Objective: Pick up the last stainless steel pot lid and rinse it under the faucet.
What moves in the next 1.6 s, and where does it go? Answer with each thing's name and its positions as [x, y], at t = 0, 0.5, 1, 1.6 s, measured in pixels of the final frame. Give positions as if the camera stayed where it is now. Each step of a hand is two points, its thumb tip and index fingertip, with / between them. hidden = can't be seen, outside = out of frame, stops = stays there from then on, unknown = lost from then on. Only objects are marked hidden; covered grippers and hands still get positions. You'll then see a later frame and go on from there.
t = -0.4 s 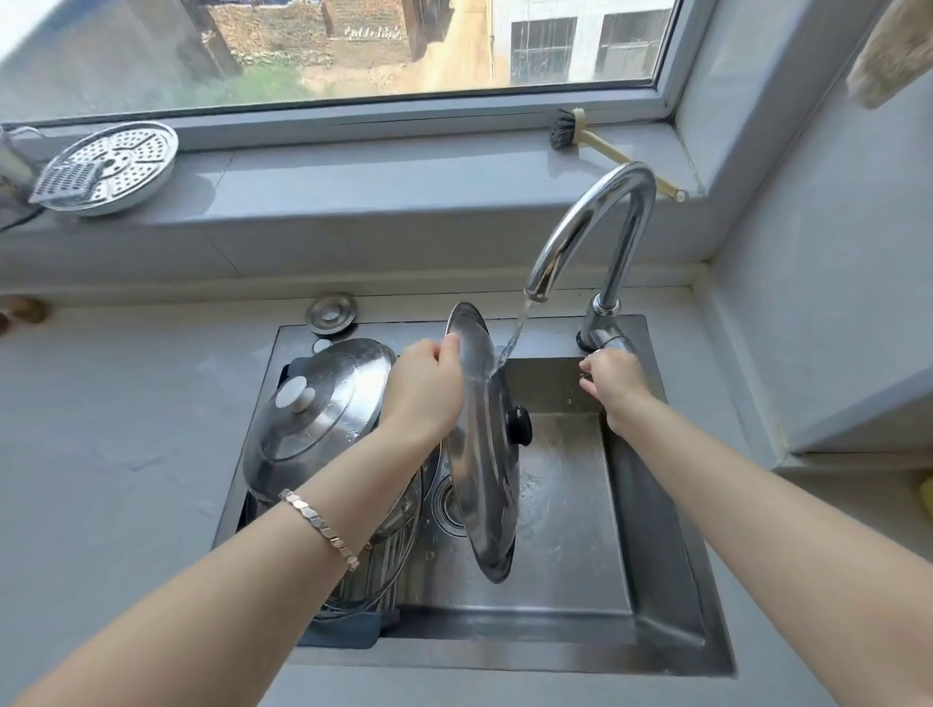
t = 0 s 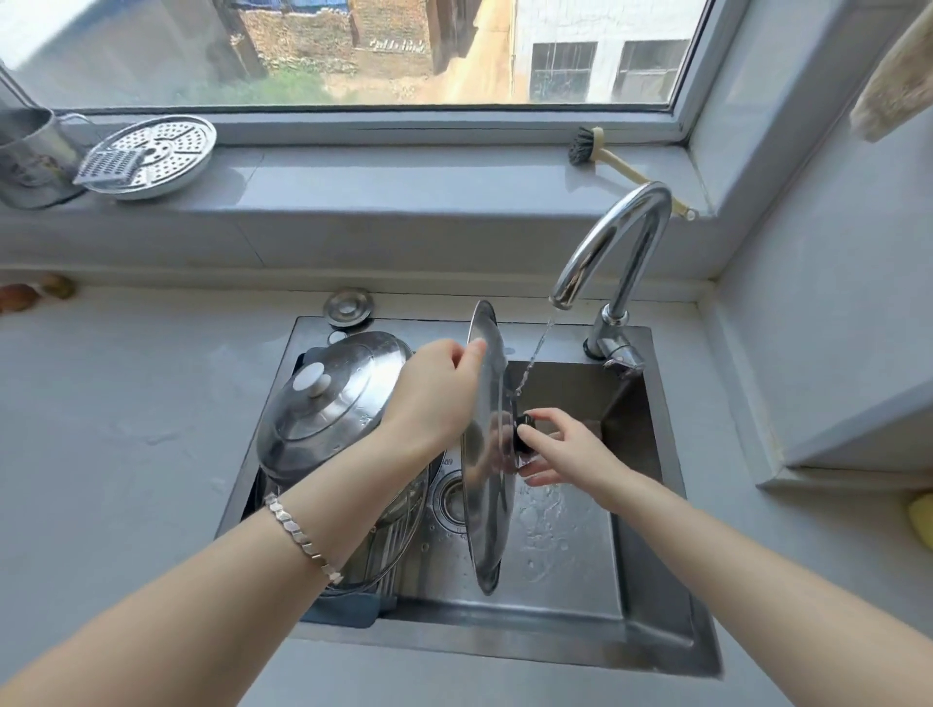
large stainless steel pot lid with black knob: [490, 445] [510, 444] [402, 482] [294, 466]
left hand: [477, 334]/[457, 378] [386, 461]/[400, 469] [244, 501]/[253, 481] [168, 529]/[189, 506]
right hand: [517, 430]/[517, 417] [530, 432]/[532, 422] [420, 458]/[442, 431] [240, 477]/[248, 441]

